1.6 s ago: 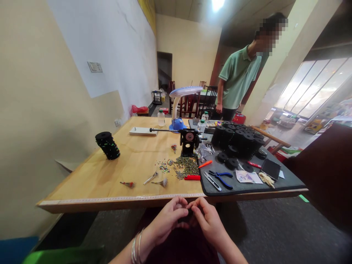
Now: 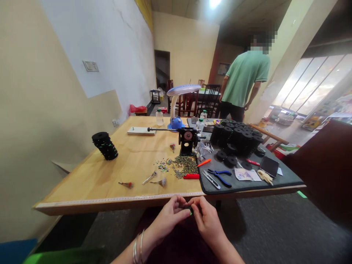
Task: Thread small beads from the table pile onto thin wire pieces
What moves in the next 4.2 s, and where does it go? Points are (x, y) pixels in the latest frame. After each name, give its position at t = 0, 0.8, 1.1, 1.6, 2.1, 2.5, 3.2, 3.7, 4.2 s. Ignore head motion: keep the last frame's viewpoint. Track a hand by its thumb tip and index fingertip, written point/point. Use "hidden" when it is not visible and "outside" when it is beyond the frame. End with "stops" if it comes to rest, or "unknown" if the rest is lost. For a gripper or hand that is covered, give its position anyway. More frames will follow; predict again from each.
black foam spool with green beads: (189, 212) (188, 217) (187, 218) (187, 216) (182, 215) (177, 216) (169, 216) (170, 215) (164, 210)
left hand: (190, 213)/(185, 207) (190, 215)/(187, 211) (189, 213)/(187, 212) (186, 216)/(183, 213) (181, 214)/(178, 212) (177, 214)/(172, 213) (168, 214)/(164, 213) (167, 215)/(164, 213) (163, 209)/(159, 211)
right hand: (193, 204)/(190, 208) (190, 205)/(190, 212) (190, 206)/(190, 214) (197, 202)/(196, 210) (198, 191)/(198, 190) (184, 175)/(184, 176) (171, 166)/(170, 168) (167, 167)/(167, 164) (179, 178)/(178, 180)

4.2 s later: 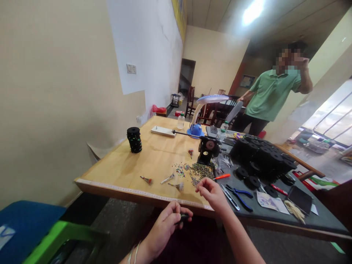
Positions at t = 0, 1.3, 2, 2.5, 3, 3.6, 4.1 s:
black foam spool with green beads: (183, 218) (189, 223) (189, 222) (189, 222) (190, 220) (189, 218) hidden
left hand: (182, 216)/(178, 217) (187, 223)/(184, 223) (187, 223)/(185, 223) (188, 223)/(185, 222) (188, 221)/(184, 218) (185, 219)/(183, 215) (187, 215)/(181, 216)
right hand: (198, 187)/(197, 189) (194, 216)/(196, 223) (194, 217)/(195, 223) (193, 217)/(192, 221) (195, 212)/(194, 213) (193, 216)/(192, 222) (190, 220)/(189, 227)

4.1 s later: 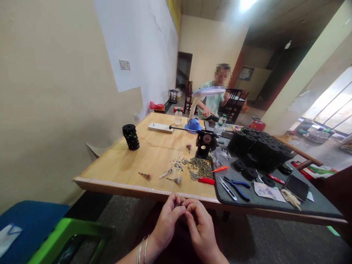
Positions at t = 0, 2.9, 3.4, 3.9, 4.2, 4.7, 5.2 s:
plain black foam spool: (238, 166) (243, 167) (243, 172) (229, 184) (220, 191) (194, 213) (189, 221)
right hand: (187, 212)/(186, 218) (245, 171)/(243, 167) (240, 174)/(239, 171) (231, 192)/(226, 185) (237, 196)/(238, 183) (212, 215)/(209, 210) (198, 208)/(198, 213)

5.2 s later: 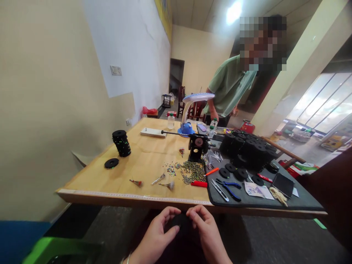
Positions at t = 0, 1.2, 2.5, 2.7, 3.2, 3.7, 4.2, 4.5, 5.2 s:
plain black foam spool: (180, 226) (187, 199) (190, 191) stops
wire bundle with orange wrap: (137, 183) (137, 183) (137, 183) (137, 183) (138, 181) (169, 214) (175, 221) (175, 220) (170, 223)
left hand: (180, 229)/(181, 215) (188, 199)/(186, 193) (186, 214)/(184, 219) (162, 194)/(165, 196) (137, 182)/(140, 185) (173, 219)/(168, 222) (180, 226)/(173, 229) (180, 226)/(172, 227) (181, 224)/(177, 227)

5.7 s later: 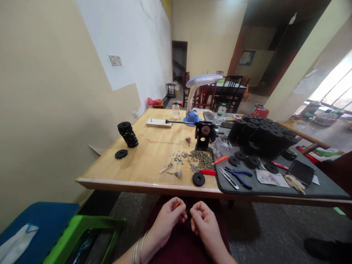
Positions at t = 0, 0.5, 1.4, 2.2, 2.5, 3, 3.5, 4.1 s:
wire bundle with orange wrap: (177, 206) (176, 207) (182, 209) (180, 214) (178, 211) (175, 203) (171, 200) (175, 203)
left hand: (187, 204)/(183, 209) (188, 204)/(184, 209) (191, 210)/(188, 215) (186, 218)/(187, 218) (190, 213)/(190, 217) (185, 203)/(185, 205) (179, 199)/(178, 199) (190, 205)/(185, 211)
right hand: (190, 207)/(192, 214) (188, 207)/(192, 217) (192, 204)/(193, 211) (194, 204)/(195, 211) (192, 206)/(193, 212) (191, 220)/(193, 223) (196, 210)/(199, 216) (194, 213)/(192, 218)

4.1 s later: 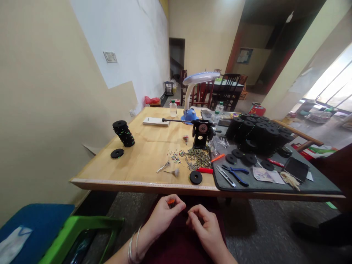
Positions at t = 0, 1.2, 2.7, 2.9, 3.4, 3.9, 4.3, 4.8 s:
wire bundle with orange wrap: (172, 202) (148, 170) stops
wire bundle with white wrap: (163, 167) (163, 167) (184, 209) (185, 209) (187, 212) (185, 217) (184, 216) (185, 214)
left hand: (187, 203)/(182, 209) (149, 171)/(152, 166) (187, 207)/(180, 208) (188, 208)/(181, 210) (190, 210)/(184, 212) (190, 208)/(185, 209) stops
right hand: (191, 212)/(189, 217) (195, 201)/(197, 208) (189, 204)/(192, 211) (188, 204)/(191, 210) (188, 205)/(190, 211) (190, 205)/(192, 212) (188, 208)/(191, 218) (187, 207)/(191, 217)

